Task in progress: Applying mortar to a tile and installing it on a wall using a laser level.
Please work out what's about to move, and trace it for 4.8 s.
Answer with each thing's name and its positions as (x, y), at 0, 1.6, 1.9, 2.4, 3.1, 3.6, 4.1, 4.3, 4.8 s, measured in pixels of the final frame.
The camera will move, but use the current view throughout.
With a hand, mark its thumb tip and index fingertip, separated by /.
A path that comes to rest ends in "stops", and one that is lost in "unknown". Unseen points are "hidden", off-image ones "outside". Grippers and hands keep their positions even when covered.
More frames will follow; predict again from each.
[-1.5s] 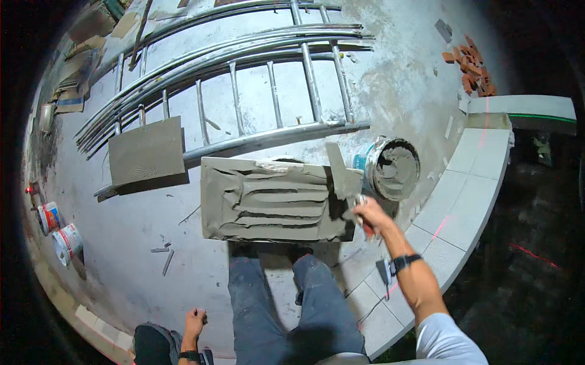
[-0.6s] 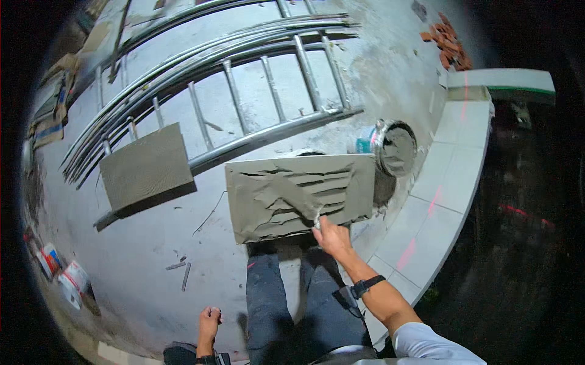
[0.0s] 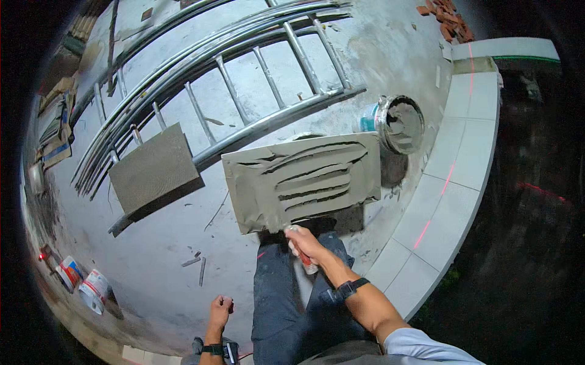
trowel with red handle: (282, 226) (265, 243) (287, 200) (357, 177) (391, 171) (381, 204) (296, 236) (270, 239) (384, 204)
left hand: (229, 299)/(230, 303) (244, 312)/(244, 316) (244, 317)/(245, 321) (237, 293)/(238, 297) (284, 295)/(284, 300) (284, 293)/(284, 298) (256, 348)/(257, 351) (264, 343)/(265, 346) (265, 328)/(266, 330)
right hand: (290, 232)/(293, 235) (277, 255)/(276, 261) (302, 223)/(308, 215) (365, 196)/(373, 191) (404, 183)/(402, 185) (397, 209)/(396, 219) (309, 245)/(306, 256) (283, 252)/(284, 259) (391, 225)/(398, 220)

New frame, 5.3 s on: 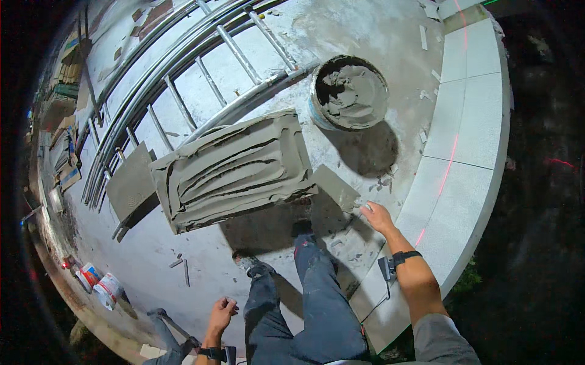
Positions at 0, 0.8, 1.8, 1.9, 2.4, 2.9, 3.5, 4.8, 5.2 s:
trowel with red handle: (346, 196) (375, 139) stops
large white tile with mortared back: (234, 172) (234, 172) (229, 177) (229, 177) (229, 190) (208, 214) (190, 193) (267, 308) (310, 362)
left hand: (232, 303)/(232, 307) (159, 234)/(165, 237) (159, 219)/(176, 220) (159, 219)/(175, 220) (160, 227)/(174, 228) (137, 255)/(150, 253) unknown
right hand: (361, 208)/(367, 207) (328, 186)/(331, 187) (326, 198)/(320, 196) (326, 198)/(322, 196) (319, 209)/(317, 208) (326, 225)/(320, 221) (288, 158)/(293, 156) (318, 337)/(313, 330) outside

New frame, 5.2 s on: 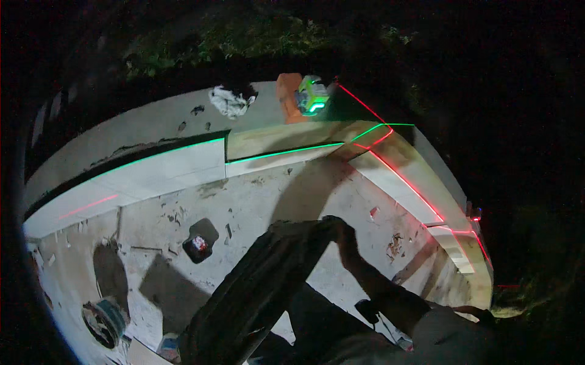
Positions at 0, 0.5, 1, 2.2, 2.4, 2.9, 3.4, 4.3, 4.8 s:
large white tile with mortared back: (256, 287) (302, 220) (293, 159) (288, 132) (289, 129) (284, 130) (286, 135) stops
right hand: (335, 224)/(324, 221) (380, 182)/(379, 173) (371, 142)/(373, 138) (369, 144)/(369, 141) (363, 146)/(364, 142) (350, 139)/(351, 135) (350, 125)/(356, 123) stops

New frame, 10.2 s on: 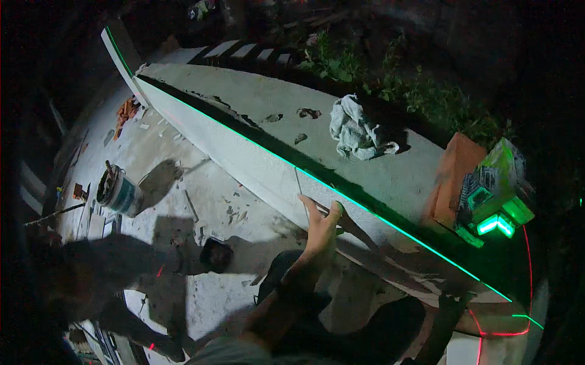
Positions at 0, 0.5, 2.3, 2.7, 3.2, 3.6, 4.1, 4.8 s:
large white tile with mortared back: (398, 248) (398, 244) (394, 233) (386, 230) (359, 224) (375, 215) (412, 250) (398, 237)
left hand: (333, 203)/(308, 196) (345, 206)/(317, 195) (353, 230)/(327, 198) (350, 208)/(315, 182) (350, 191)/(307, 165) (360, 188)/(314, 161) (301, 169)/(277, 151) (323, 213)/(336, 218)
right hand: (472, 292)/(465, 284) (473, 291)/(461, 285) (348, 258)/(357, 255) (349, 263)/(362, 260) (359, 258)/(364, 259) (367, 263)/(375, 266) (392, 289)/(400, 291) (401, 283)/(407, 284)

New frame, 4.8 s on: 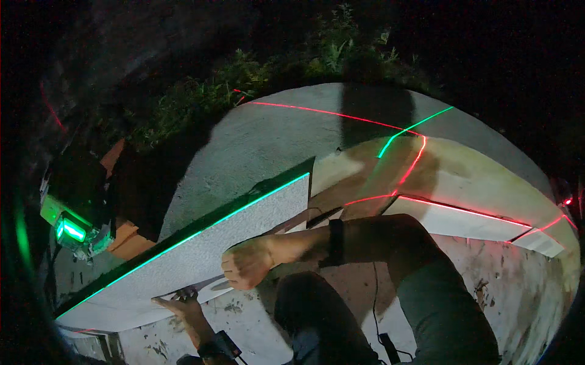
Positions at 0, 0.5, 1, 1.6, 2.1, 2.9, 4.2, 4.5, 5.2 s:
large white tile with mortared back: (206, 251) (208, 253) (211, 244) (206, 253) (209, 257) (184, 254) (201, 275) (211, 273) (211, 273)
left hand: (155, 298)/(172, 287) (170, 290)/(191, 277) (175, 282)/(202, 274) (117, 298)/(109, 296) (119, 288)/(105, 294) (115, 285)/(103, 294) (127, 323)/(137, 314) outside outside
right hand: (242, 279)/(246, 274) (250, 282)/(248, 275) (259, 273)/(265, 271) (245, 253)/(254, 257) (280, 242)/(276, 231) (187, 263)/(207, 272) outside/(328, 361) outside outside

